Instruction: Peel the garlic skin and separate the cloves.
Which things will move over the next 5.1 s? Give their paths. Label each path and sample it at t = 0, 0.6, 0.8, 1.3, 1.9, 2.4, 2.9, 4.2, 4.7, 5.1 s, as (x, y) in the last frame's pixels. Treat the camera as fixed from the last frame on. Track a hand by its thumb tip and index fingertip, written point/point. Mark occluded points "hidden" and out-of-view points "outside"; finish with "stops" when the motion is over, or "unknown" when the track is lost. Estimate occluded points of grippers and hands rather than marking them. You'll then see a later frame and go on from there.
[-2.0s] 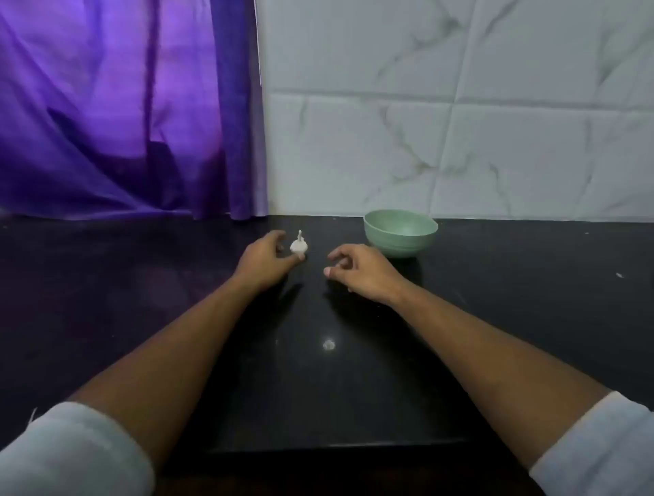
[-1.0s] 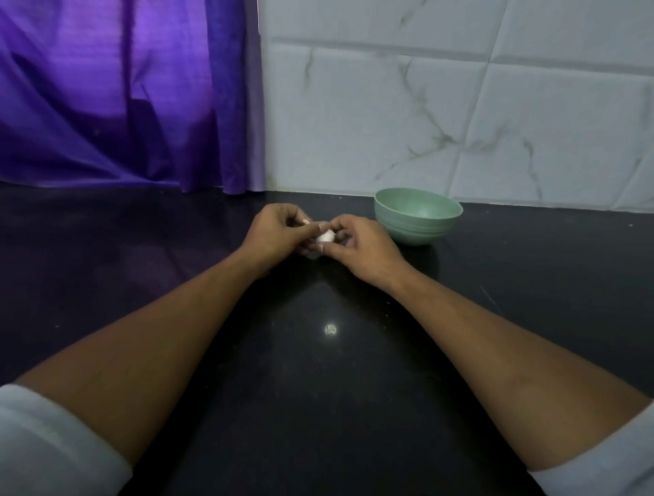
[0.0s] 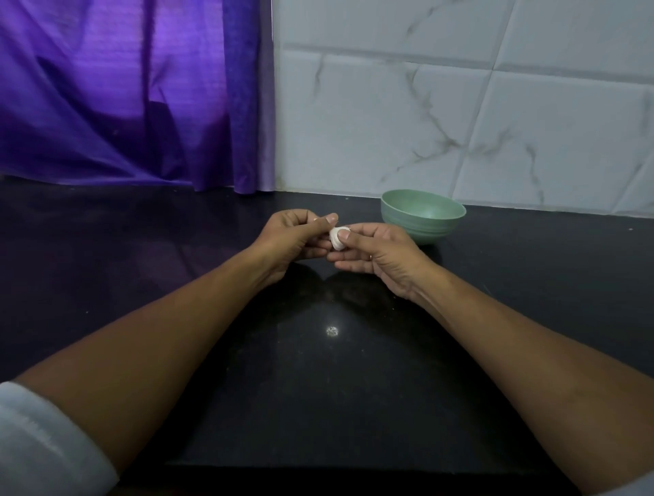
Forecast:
white garlic bulb: (339, 238) (339, 232) (337, 231) (340, 229) (342, 219) (344, 215) (350, 225) (354, 237) (353, 238) (357, 231)
left hand: (336, 218)/(324, 231) (338, 205)/(325, 244) (336, 203)/(324, 245) (336, 203)/(327, 238) (334, 195)/(334, 225) (331, 193)/(333, 222) (341, 217)/(333, 228) (349, 231)/(337, 239) (340, 230)/(342, 243) (323, 235)/(336, 237)
right hand: (339, 234)/(331, 235) (335, 228)/(327, 243) (335, 225)/(326, 243) (340, 217)/(328, 241) (347, 209)/(328, 228) (352, 208)/(331, 224) (355, 210)/(346, 232) (352, 221)/(346, 235) (346, 215)/(346, 234) (350, 224)/(345, 224)

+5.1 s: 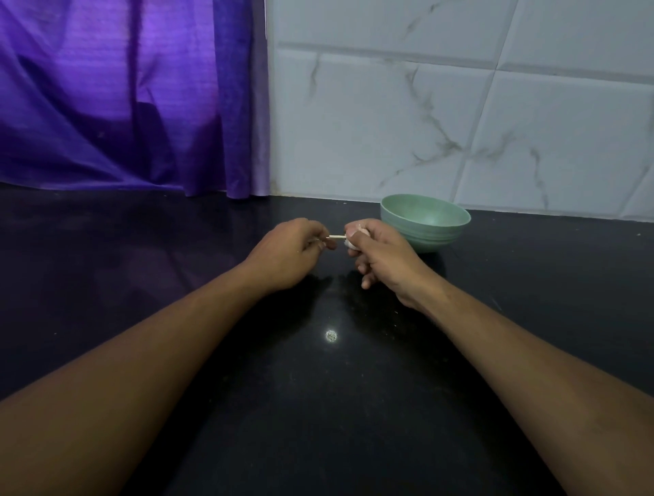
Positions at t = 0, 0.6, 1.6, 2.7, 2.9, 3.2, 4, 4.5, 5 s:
white garlic bulb: (356, 239) (346, 233) (369, 232) (342, 237) (341, 237) (342, 237) (343, 245) stops
left hand: (319, 243)/(333, 246) (337, 221)/(329, 255) (363, 219)/(363, 254) (348, 243)/(345, 226) (347, 247)/(346, 226) (344, 246)/(343, 233) (339, 251)/(341, 239) (342, 252)/(342, 242) (339, 250)/(325, 248)
right hand: (348, 231)/(343, 232) (330, 238)/(329, 225) (365, 229)/(366, 246) (342, 233)/(341, 233) (342, 233)/(340, 231) (345, 234)/(337, 236) (343, 249)/(333, 244) (344, 266)/(328, 251) (340, 262)/(336, 246)

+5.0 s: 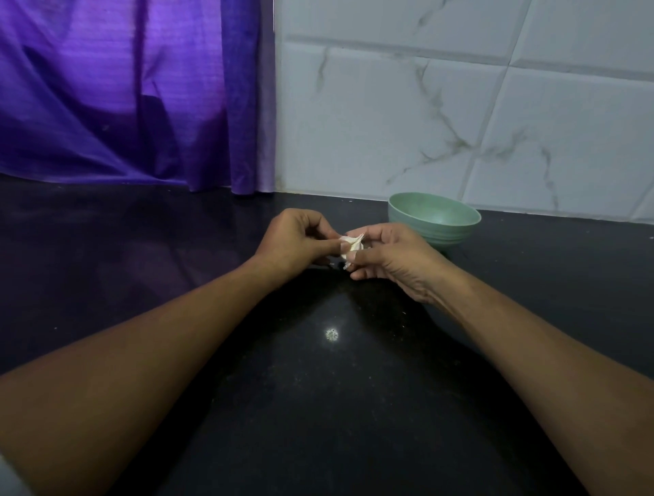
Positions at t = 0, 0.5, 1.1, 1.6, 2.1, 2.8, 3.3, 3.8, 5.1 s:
left hand: (345, 248)/(331, 246) (332, 243)/(338, 239) (346, 250)/(348, 244) (338, 249)/(344, 238) (348, 258)/(351, 241) (344, 257)/(350, 251) (345, 248)/(352, 246) (344, 249)/(353, 242) (349, 251)/(352, 251)
right hand: (346, 260)/(342, 244) (349, 251)/(348, 236) (344, 250)/(346, 243) (351, 255)/(358, 247) (347, 247)/(351, 243) (348, 248)/(354, 250) (351, 247)/(358, 248) (349, 246)/(353, 241) (356, 247)/(360, 254)

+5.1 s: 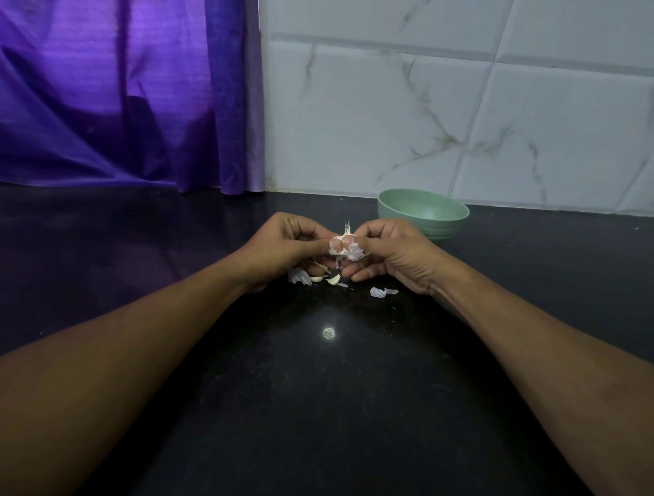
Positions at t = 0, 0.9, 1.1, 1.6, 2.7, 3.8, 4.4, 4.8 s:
left hand: (339, 248)/(342, 248) (342, 244)/(335, 239) (339, 243)/(332, 241) (334, 236)/(330, 237) (340, 257)/(333, 247) (342, 246)/(344, 248) (349, 261)/(340, 251) (346, 253)/(346, 250)

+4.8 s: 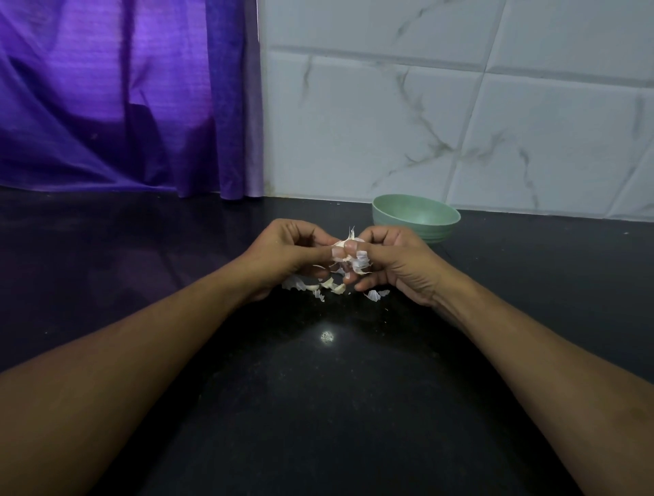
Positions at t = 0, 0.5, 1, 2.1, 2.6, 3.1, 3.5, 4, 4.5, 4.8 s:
white garlic bulb: (350, 251) (356, 246) (356, 250) (342, 249) (330, 236) (331, 239) (340, 243) (349, 244) stops
left hand: (340, 256)/(340, 254) (346, 251)/(346, 238) (338, 252)/(337, 246) (336, 244)/(339, 243) (334, 241)/(327, 236) (334, 244)/(329, 238) (345, 255)/(334, 244) (343, 251)/(341, 246) (343, 245)/(342, 245) (338, 240)/(339, 241)
right hand: (346, 248)/(352, 254) (350, 235)/(358, 245) (351, 239)/(354, 244) (348, 264)/(348, 250) (350, 265)/(347, 256) (351, 258)/(347, 255) (347, 246)/(347, 245) (346, 244)/(348, 247) (350, 247)/(357, 249) (351, 248)/(347, 245)

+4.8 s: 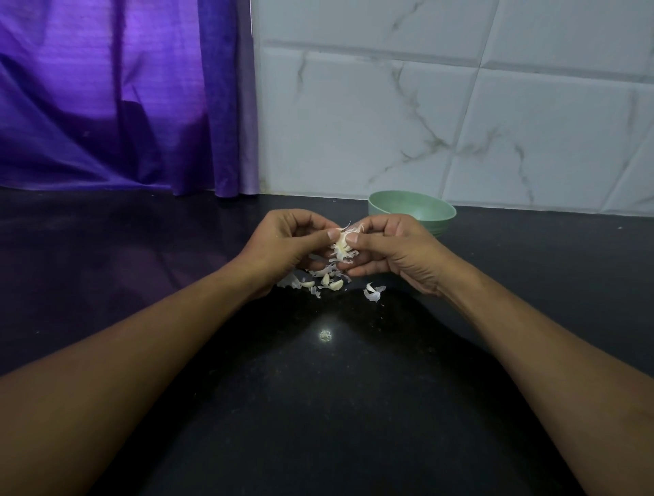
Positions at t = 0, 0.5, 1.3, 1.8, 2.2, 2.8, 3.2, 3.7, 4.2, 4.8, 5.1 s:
left hand: (334, 236)/(335, 237) (345, 259)/(341, 253) (335, 239)/(337, 239) (335, 241)/(334, 237) (339, 238)/(337, 239) (329, 232)/(335, 231) (337, 249)/(334, 245) (346, 245)/(354, 236) (341, 240)/(342, 234) (337, 246)/(336, 246) (353, 256)/(347, 248)

